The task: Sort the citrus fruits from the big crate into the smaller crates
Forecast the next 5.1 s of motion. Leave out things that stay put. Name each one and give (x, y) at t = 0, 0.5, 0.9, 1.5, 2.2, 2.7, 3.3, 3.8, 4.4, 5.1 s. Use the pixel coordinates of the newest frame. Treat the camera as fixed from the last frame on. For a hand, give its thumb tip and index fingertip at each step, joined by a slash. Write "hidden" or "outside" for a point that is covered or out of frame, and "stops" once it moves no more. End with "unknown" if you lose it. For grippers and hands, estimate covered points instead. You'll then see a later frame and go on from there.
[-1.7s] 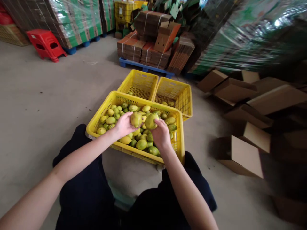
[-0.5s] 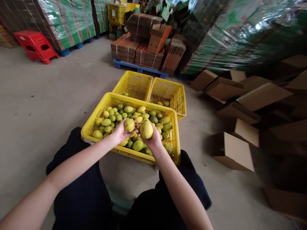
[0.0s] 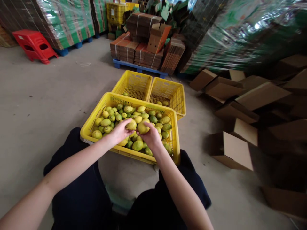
yellow-green lemon: (131, 125) (131, 122) (129, 123) (126, 126) (131, 121) (136, 121) (133, 117) (133, 118) hidden hidden
plump yellow-green lemon: (143, 128) (143, 123) (141, 126) (142, 129) (147, 127) (147, 125) (146, 120) (147, 124) (178, 133) (143, 170)
left hand: (132, 120)/(132, 119) (136, 128)/(132, 117) (129, 120)/(133, 115) (125, 118)/(132, 120) (127, 115)/(133, 114) (134, 116)/(135, 113) (139, 124)/(136, 108) (131, 114)/(135, 111) (137, 152)/(134, 153) (119, 134)/(121, 135)
right hand: (143, 122)/(144, 121) (139, 126)/(145, 117) (141, 122)/(140, 120) (142, 119)/(139, 120) (151, 122)/(146, 119) (149, 119)/(145, 119) (141, 123)/(147, 113) (153, 119)/(149, 115) (181, 125)/(176, 124) (139, 167)/(143, 160)

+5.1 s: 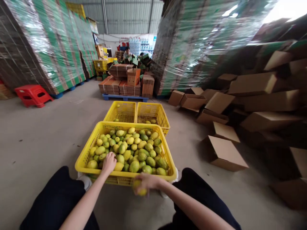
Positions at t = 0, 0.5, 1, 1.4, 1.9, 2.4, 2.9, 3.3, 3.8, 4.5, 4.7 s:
plump yellow-green lemon: (140, 188) (145, 116) hidden hidden hidden hidden hidden hidden hidden hidden hidden
large bumpy yellow-green lemon: hidden hidden hidden hidden (140, 150) (155, 143) (154, 147) (152, 147) (148, 145) (136, 147) (137, 146)
smooth yellow lemon: hidden hidden hidden hidden hidden hidden hidden hidden (115, 148) (126, 145) (127, 143)
left hand: (114, 159)/(116, 159) (111, 159)/(113, 157) (110, 160)/(110, 154) (111, 160)/(110, 154) (111, 160)/(111, 156) (111, 160)/(110, 155) (111, 160)/(107, 156) (109, 156)/(107, 155) (116, 154)/(116, 145) (126, 149)/(126, 140) (126, 146)/(128, 138)
right hand: (135, 185)/(138, 176) (149, 128)/(152, 130) (139, 152)/(139, 149) (139, 150)/(143, 144) (137, 151)/(140, 144) (159, 136)/(151, 139) (157, 137)/(148, 143) (156, 138)/(149, 143) (146, 147)/(146, 142) (132, 156)/(135, 142) (132, 154)/(136, 141)

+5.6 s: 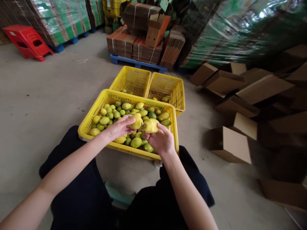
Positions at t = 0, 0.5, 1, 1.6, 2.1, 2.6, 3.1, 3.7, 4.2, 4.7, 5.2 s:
large bumpy yellow-green lemon: (151, 126) (151, 125) (148, 124) (145, 134) (149, 132) (149, 131) (146, 130) (145, 131) (143, 130) (147, 125) (154, 121)
smooth yellow lemon: (136, 121) (136, 122) (134, 119) (132, 129) (126, 126) (125, 127) (125, 125) (127, 123) (131, 126) (135, 122) (134, 119)
left hand: (136, 119)/(135, 119) (140, 133)/(135, 116) (134, 117)/(133, 118) (133, 122)/(138, 125) (129, 117)/(130, 119) (126, 118)/(133, 119) (127, 117)/(132, 117) (124, 118)/(129, 118) (131, 120)/(131, 118) (140, 131)/(138, 118) (132, 118)/(134, 111)
right hand: (155, 123)/(151, 122) (141, 133)/(153, 119) (144, 129)/(149, 119) (145, 122)/(141, 124) (154, 119)/(147, 123) (154, 118)/(146, 122) (151, 119)/(144, 121) (148, 124)/(143, 122) (145, 122)/(143, 123) (149, 129)/(149, 119) (157, 122)/(157, 117)

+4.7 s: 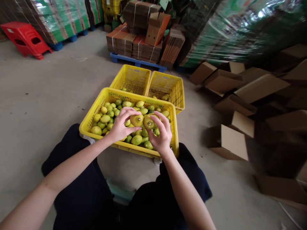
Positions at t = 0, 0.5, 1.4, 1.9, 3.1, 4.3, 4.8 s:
large bumpy yellow-green lemon: (149, 122) (155, 118) (149, 127) (148, 125) (144, 125) (150, 126) (150, 124)
smooth yellow lemon: (137, 119) (136, 116) (127, 122) (128, 121) (131, 122) (130, 120) (133, 117)
left hand: (142, 128)/(140, 115) (134, 115)/(136, 109) (126, 112)/(133, 114) (126, 117)/(133, 117) (131, 116)/(136, 117) (127, 106)/(134, 115) (131, 111)/(138, 112)
right hand: (150, 126)/(151, 116) (159, 119)/(158, 114) (151, 117)/(147, 119) (149, 119)/(145, 121) (141, 123)/(143, 119) (155, 115)/(149, 117) (156, 116)/(146, 115)

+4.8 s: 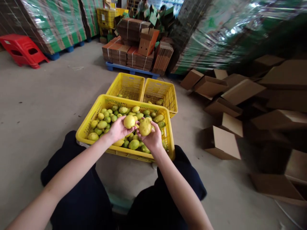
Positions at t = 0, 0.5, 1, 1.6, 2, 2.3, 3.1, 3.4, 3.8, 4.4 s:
large bumpy yellow-green lemon: (145, 127) (149, 126) (147, 128) (149, 128) (152, 127) (166, 132) (155, 145) (146, 177) (174, 97) hidden
smooth yellow lemon: (129, 121) (135, 123) (135, 122) (134, 124) (133, 128) (130, 191) hidden hidden hidden hidden
left hand: (127, 116)/(134, 117) (139, 133)/(139, 122) (140, 131)/(138, 120) (133, 120)/(137, 118) (134, 119)/(140, 121) (139, 192)/(135, 192) (118, 137)/(118, 139) (116, 137)/(117, 139) (116, 137)/(117, 138) (114, 135)/(114, 136)
right hand: (151, 120)/(142, 119) (144, 129)/(148, 120) (142, 129)/(144, 121) (151, 123)/(150, 119) (157, 119)/(151, 117) (169, 121)/(166, 122) (149, 139)/(149, 137) (141, 182)/(139, 169) (171, 98)/(173, 101) (131, 141)/(130, 135)

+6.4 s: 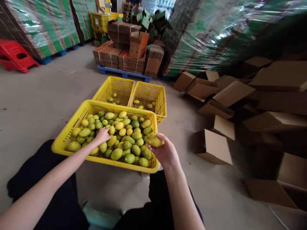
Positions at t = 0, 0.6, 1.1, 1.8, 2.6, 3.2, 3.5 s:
oval yellow lemon: (155, 140) (132, 138) (120, 129) (120, 126) (124, 127) stops
left hand: (110, 136)/(111, 129) (107, 121)/(107, 123) (108, 116)/(117, 120) (111, 130)/(111, 117) (116, 133)/(117, 121) (110, 122)/(114, 119) (110, 120)/(112, 119)
right hand: (154, 134)/(153, 135) (123, 138)/(134, 132) (114, 132)/(123, 126) (114, 132)/(120, 120) (124, 132)/(121, 121) (121, 128)/(128, 124) (123, 126)/(126, 121)

